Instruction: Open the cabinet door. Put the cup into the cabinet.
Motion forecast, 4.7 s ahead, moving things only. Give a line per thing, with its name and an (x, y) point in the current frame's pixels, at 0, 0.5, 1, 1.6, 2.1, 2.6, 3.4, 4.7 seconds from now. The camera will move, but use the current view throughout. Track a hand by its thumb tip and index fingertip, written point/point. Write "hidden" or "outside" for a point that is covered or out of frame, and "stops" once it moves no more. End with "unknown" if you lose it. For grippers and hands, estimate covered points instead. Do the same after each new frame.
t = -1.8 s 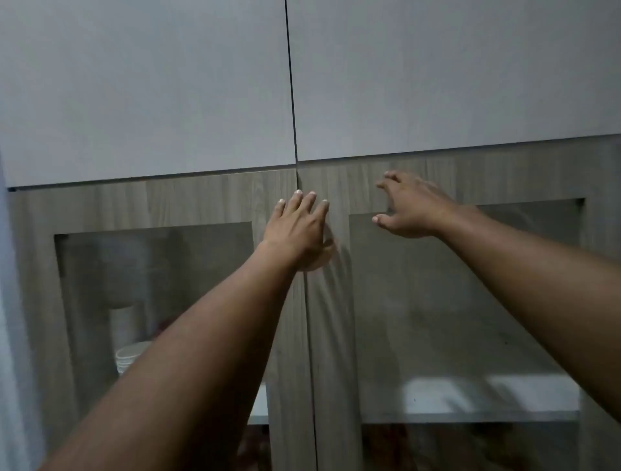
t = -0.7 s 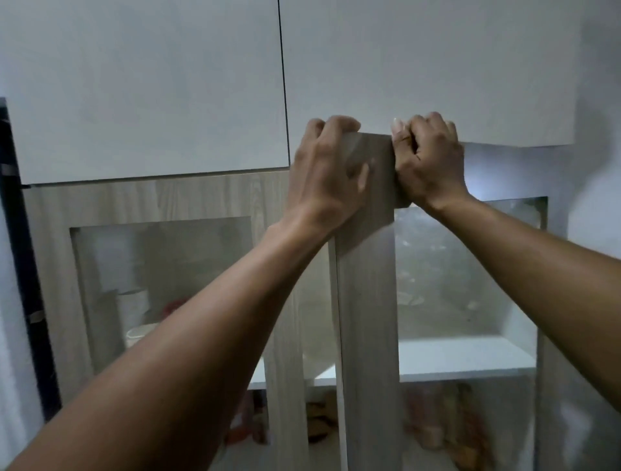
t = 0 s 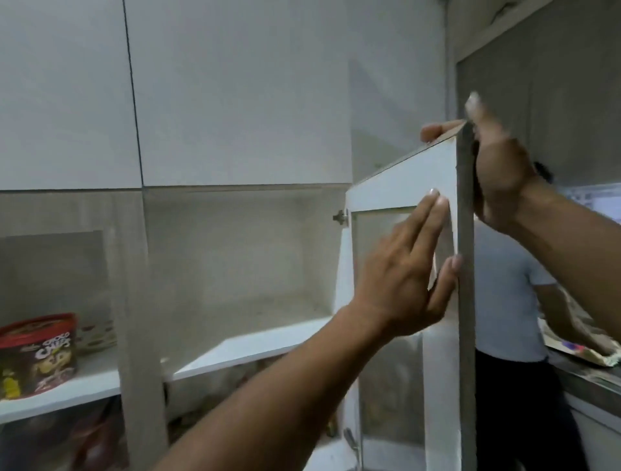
wood-framed glass cabinet door: (403, 345) (452, 345) (449, 331) (433, 364) hidden hidden hidden hidden
clear jug with green lid: hidden hidden hidden hidden outside outside outside (188, 327)
clear jug with green lid: hidden hidden hidden hidden outside outside outside (123, 352)
left hand: (457, 253)/(440, 202) (532, 308)/(527, 259) (505, 311)/(510, 271) (338, 338)/(335, 301) outside outside outside (123, 321)/(125, 330)
right hand: (472, 92)/(422, 136) (562, 229)/(600, 174) (556, 276)/(580, 229) (378, 312)/(378, 279) (4, 419)/(13, 392) outside outside (205, 300)/(208, 306)

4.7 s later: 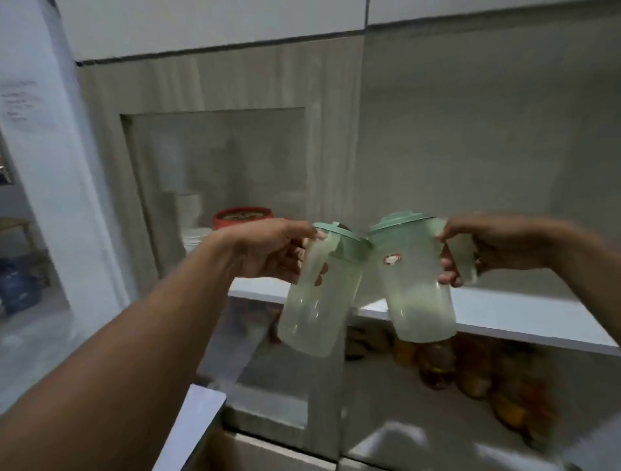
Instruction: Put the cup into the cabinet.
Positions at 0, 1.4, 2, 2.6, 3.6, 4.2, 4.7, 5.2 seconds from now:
clear jug with green lid: (412, 277) (526, 221) (531, 211) stops
clear jug with green lid: (323, 289) (492, 218) (500, 206) stops
clear jug with green lid: hidden hidden hidden hidden outside (80, 404) (377, 277) (540, 245)
clear jug with green lid: hidden hidden hidden hidden outside outside (274, 321) (493, 247)
left hand: (324, 242)/(322, 251) (487, 209)/(478, 219) (462, 213)/(456, 219) (51, 336)/(65, 335) outside outside (278, 249)/(287, 273) (476, 222)/(480, 236)
right hand: (438, 236)/(437, 246) (524, 214)/(546, 216) (478, 208)/(470, 210) (128, 308)/(126, 315) outside (44, 360)/(54, 385) (373, 224)/(383, 245) (566, 212)/(558, 226)

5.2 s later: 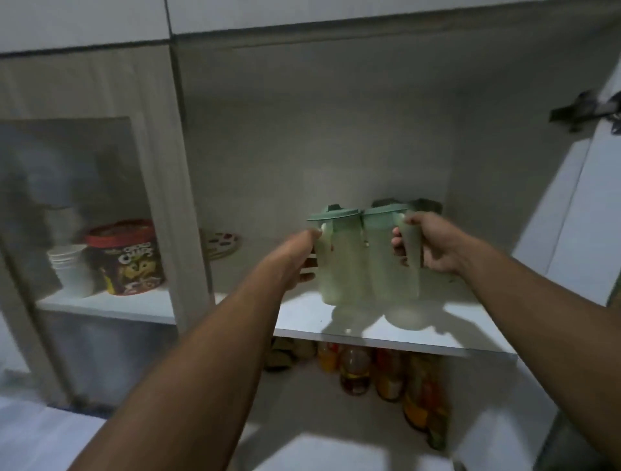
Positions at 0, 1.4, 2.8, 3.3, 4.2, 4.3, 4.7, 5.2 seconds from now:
clear jug with green lid: (391, 253) (356, 227) hidden hidden hidden hidden hidden hidden
clear jug with green lid: (340, 256) (324, 226) hidden hidden hidden hidden hidden hidden
clear jug with green lid: outside outside outside outside hidden outside outside (252, 318)
large lime-green pitcher: outside outside outside outside outside outside outside (406, 310)
left hand: (320, 233)/(331, 246) (326, 213)/(314, 211) unknown
right hand: (404, 220)/(394, 234) (359, 215)/(362, 223) outside outside outside outside outside (420, 195)/(428, 235)

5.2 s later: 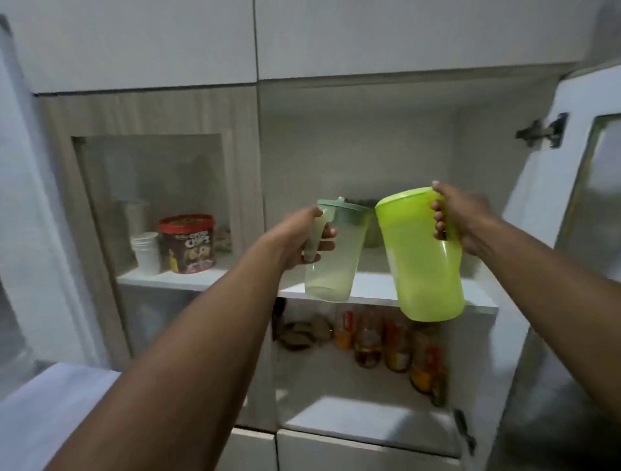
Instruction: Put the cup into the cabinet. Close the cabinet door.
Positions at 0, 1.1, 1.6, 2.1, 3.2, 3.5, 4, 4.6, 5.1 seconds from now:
wood-framed glass cabinet door: (572, 311) (572, 311) (572, 311) (572, 311) (572, 311) outside outside outside (380, 326)
clear jug with green lid: (337, 251) (394, 234) stops
large lime-green pitcher: (421, 254) (429, 225) stops
left hand: (322, 213)/(336, 229) (390, 227)/(395, 229) (398, 221)/(384, 232) (432, 239)/(414, 233) unknown
right hand: (429, 184)/(434, 206) (446, 200)/(437, 212) (447, 204)/(459, 212) (469, 231)/(475, 232) unknown

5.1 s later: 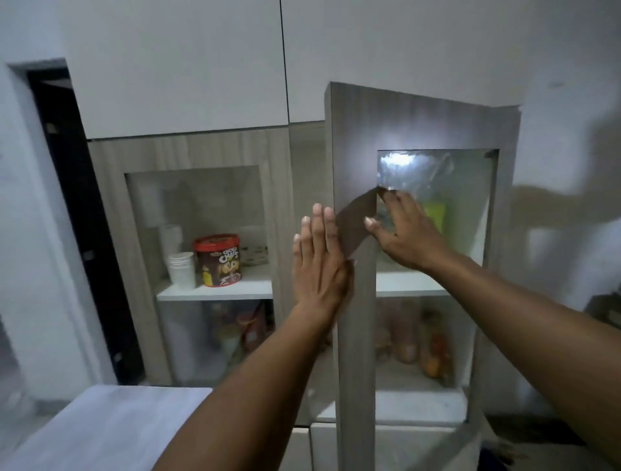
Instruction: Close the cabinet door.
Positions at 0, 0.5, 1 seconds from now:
wood-framed glass cabinet door: (427, 286) (401, 263) (391, 257)
left hand: (351, 262)/(325, 212) (318, 242)/(305, 211) (316, 254)/(307, 220)
right hand: (367, 218)/(380, 193) (334, 237)/(335, 207) (327, 243)/(330, 204)

